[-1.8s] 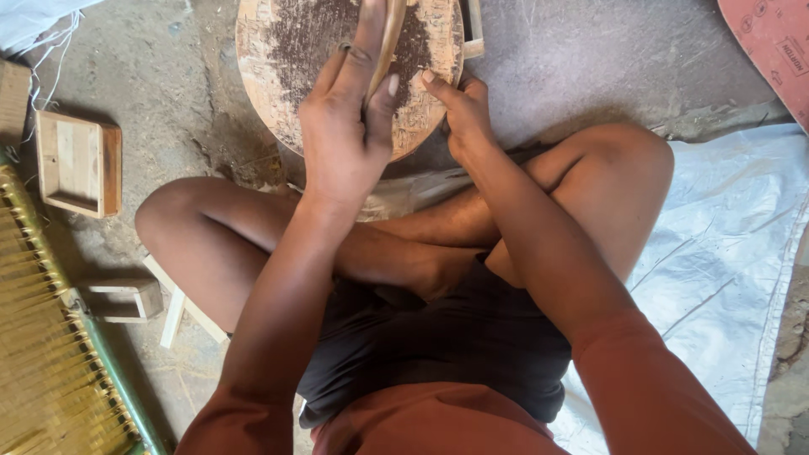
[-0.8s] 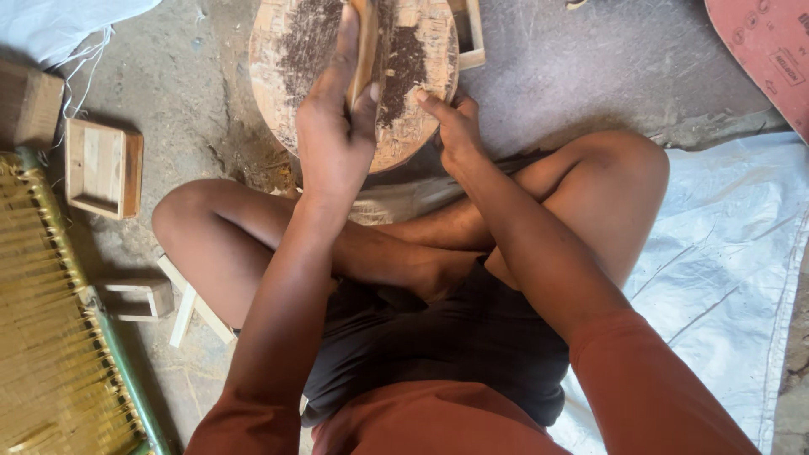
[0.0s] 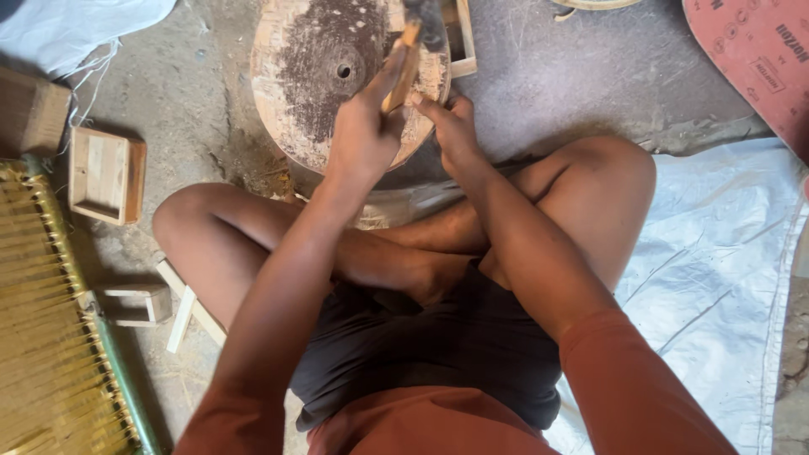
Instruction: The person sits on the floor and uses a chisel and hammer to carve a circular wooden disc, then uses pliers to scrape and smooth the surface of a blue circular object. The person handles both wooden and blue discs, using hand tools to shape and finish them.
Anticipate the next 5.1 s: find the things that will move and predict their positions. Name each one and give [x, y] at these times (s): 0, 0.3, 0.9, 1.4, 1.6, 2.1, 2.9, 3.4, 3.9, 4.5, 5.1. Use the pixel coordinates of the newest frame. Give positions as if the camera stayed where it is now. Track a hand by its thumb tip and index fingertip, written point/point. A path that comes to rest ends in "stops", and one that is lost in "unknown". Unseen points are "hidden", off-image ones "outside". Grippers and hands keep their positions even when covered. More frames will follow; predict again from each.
wooden disc with blue sandpaper face: [349, 71] [350, 73] [353, 89] [368, 79] [371, 74] [370, 77] [366, 76] [354, 94] [350, 92] [353, 97] [356, 100]
hammer with wooden handle: [407, 61] [359, 106] [342, 124] [361, 119] [377, 110] [415, 40] [420, 38] [360, 100] [363, 112] stops
left hand: [396, 113]/[398, 49] [367, 160]/[346, 102] [350, 169]/[324, 123] [365, 164]/[346, 114] [377, 161]/[364, 104] [394, 80]/[404, 18] [397, 90]/[409, 21] [357, 148]/[343, 88] [362, 161]/[344, 107] [356, 164]/[341, 109] [357, 164]/[339, 111]
right hand: [417, 98]/[416, 90] [411, 116]/[417, 99] [436, 98]/[437, 89] [441, 116]/[442, 103] [442, 110]/[439, 102] [441, 106]/[437, 102] [438, 108]/[434, 105] [411, 150]/[408, 140] [429, 100]/[432, 85] [427, 136]/[428, 112] [429, 121]/[430, 108]

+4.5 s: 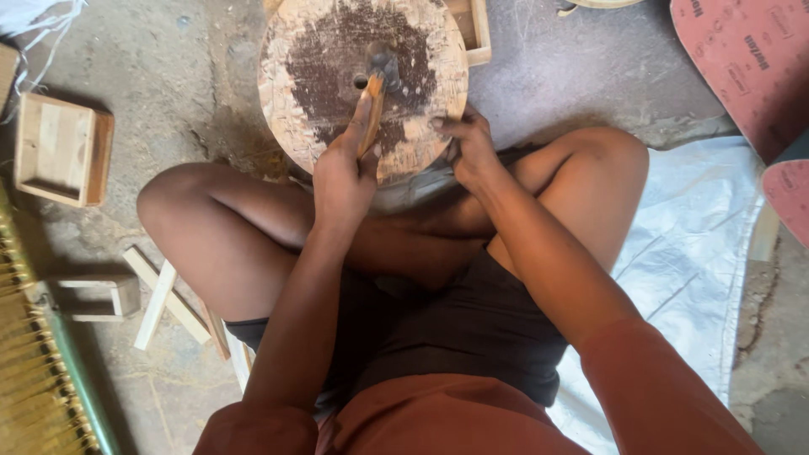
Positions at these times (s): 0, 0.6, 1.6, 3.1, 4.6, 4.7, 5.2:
wooden disc with blue sandpaper face: [363, 81] [368, 82] [374, 76] [659, 185] [438, 21] [440, 27] [435, 22]
hammer with wooden handle: [374, 101] [372, 100] [388, 116] [189, 46] stops
deep rectangular wooden box: [473, 30] [473, 30] [473, 30] [414, 13] [99, 106] stops
left hand: [372, 151]/[363, 93] [373, 151]/[360, 95] [389, 180]/[365, 104] [389, 85]/[391, 66] [336, 115]/[311, 92] [332, 112]/[305, 92] [344, 112]/[308, 67]
right hand: [438, 125]/[438, 101] [439, 110]/[438, 97] [440, 110]/[441, 92] [685, 305]/[680, 272] [456, 117]/[426, 71] [440, 142]/[432, 97] [438, 158]/[438, 124]

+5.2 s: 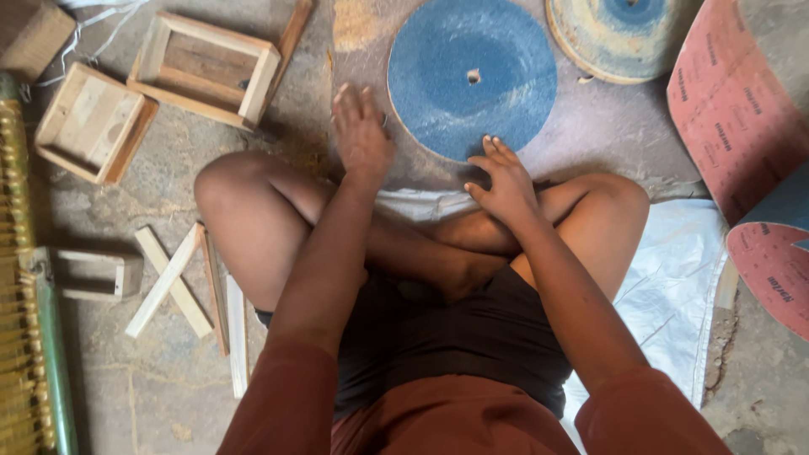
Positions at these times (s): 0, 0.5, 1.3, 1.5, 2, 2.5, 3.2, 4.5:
wooden disc with blue sandpaper face: [473, 77] [463, 88] [462, 95] [466, 108] stops
left hand: [385, 133]/[362, 88] [435, 129]/[417, 88] [465, 92]/[447, 53] [458, 82]/[444, 44] [449, 90]/[426, 53] outside [377, 130]/[380, 122] [421, 120]/[407, 110]
right hand: [469, 186]/[473, 158] [458, 151]/[465, 121] [461, 93]/[472, 60] [458, 90]/[469, 58] [457, 104]/[470, 74] [459, 109]/[471, 76] [464, 105]/[477, 73] [463, 97]/[476, 62]

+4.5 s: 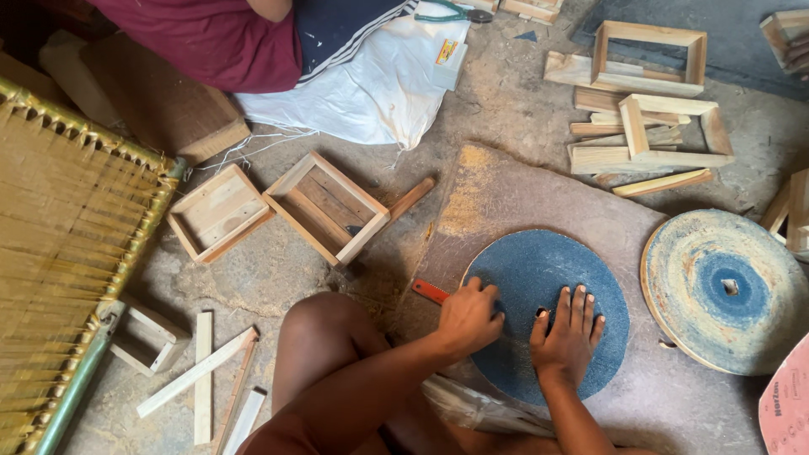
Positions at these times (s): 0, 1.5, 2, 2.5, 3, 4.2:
green-handled pliers: [455, 14] [455, 14] [455, 14] [501, 188] [444, 241] [585, 430]
left hand: [500, 317]/[492, 300] [502, 253]/[503, 213] [485, 146]/[496, 77] [484, 200]/[512, 169] [453, 225]/[448, 215] [540, 374]/[540, 364]
right hand: [545, 314]/[569, 290] [550, 314]/[575, 294] [551, 316]/[575, 295] [552, 312]/[577, 292] [544, 317]/[575, 300] [546, 439]/[551, 420]

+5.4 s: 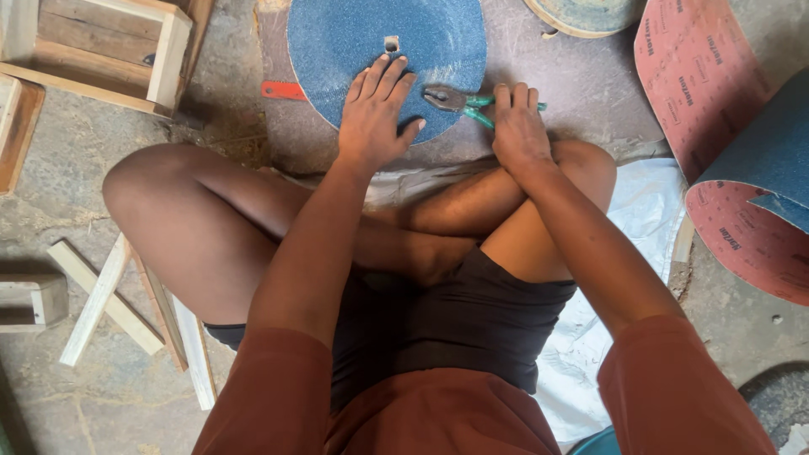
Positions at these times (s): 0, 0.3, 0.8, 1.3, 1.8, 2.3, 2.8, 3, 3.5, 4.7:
wooden disc with blue sandpaper face: [387, 45] [387, 45] [387, 45] [387, 45] [387, 45] [404, 54] [393, 45] [379, 60] [368, 64] [368, 64]
green-handled pliers: [474, 104] [476, 101] [472, 108] [482, 106] [520, 128] [554, 127] [572, 109] [569, 107] [460, 108] [457, 108]
left hand: [418, 125]/[409, 77] [419, 123]/[409, 76] [416, 122]/[408, 75] [415, 123]/[406, 75] [410, 127]/[400, 77] [364, 168]/[404, 74] [451, 125]/[413, 41] [446, 137]/[402, 63] [423, 153]/[392, 70] [422, 147]/[389, 68]
right hand: [510, 129]/[502, 91] [509, 122]/[503, 78] [499, 129]/[500, 103] [512, 142]/[495, 133] [509, 156]/[495, 144] [526, 148]/[492, 127] [515, 151]/[513, 106] [505, 142]/[533, 94] [492, 139]/[480, 101] [485, 135]/[490, 107]

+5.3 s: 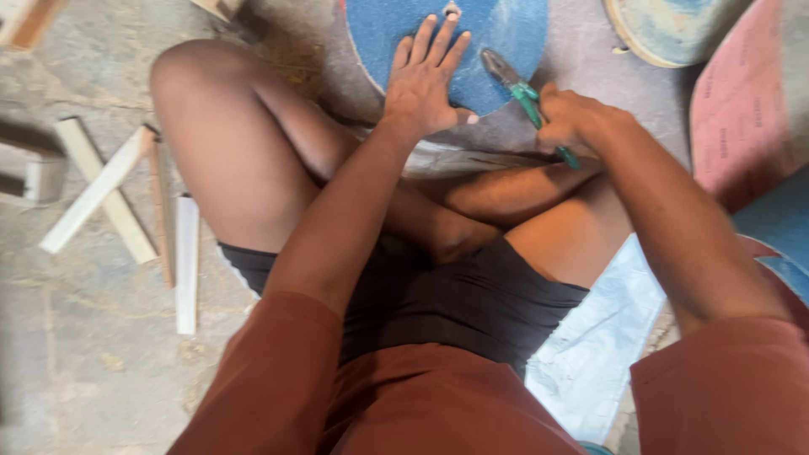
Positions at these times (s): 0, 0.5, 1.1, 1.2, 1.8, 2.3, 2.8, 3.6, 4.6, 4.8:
wooden disc with blue sandpaper face: [447, 18] [447, 18] [447, 18] [445, 17] [496, 20] [472, 6] [439, 25] stops
green-handled pliers: [522, 96] [527, 106] [582, 137] [584, 140] [629, 138] [638, 127] [563, 69] [539, 88] [568, 127] [573, 123]
left hand: [474, 121]/[465, 28] [469, 76]/[462, 29] [465, 107]/[472, 31] [435, 144]/[459, 44] [543, 109]/[549, 15] [492, 129]/[516, 14] [487, 135]/[475, 34] [481, 136]/[470, 32] [484, 130]/[476, 35] [485, 125]/[476, 29]
right hand: [547, 148]/[552, 110] [539, 144]/[514, 140] [570, 158]/[530, 127] [576, 158]/[533, 125] [593, 161]/[590, 114] [579, 155]/[590, 110] [549, 123]/[581, 79] [558, 128]/[573, 99] [558, 144]/[532, 130] [563, 153]/[529, 132]

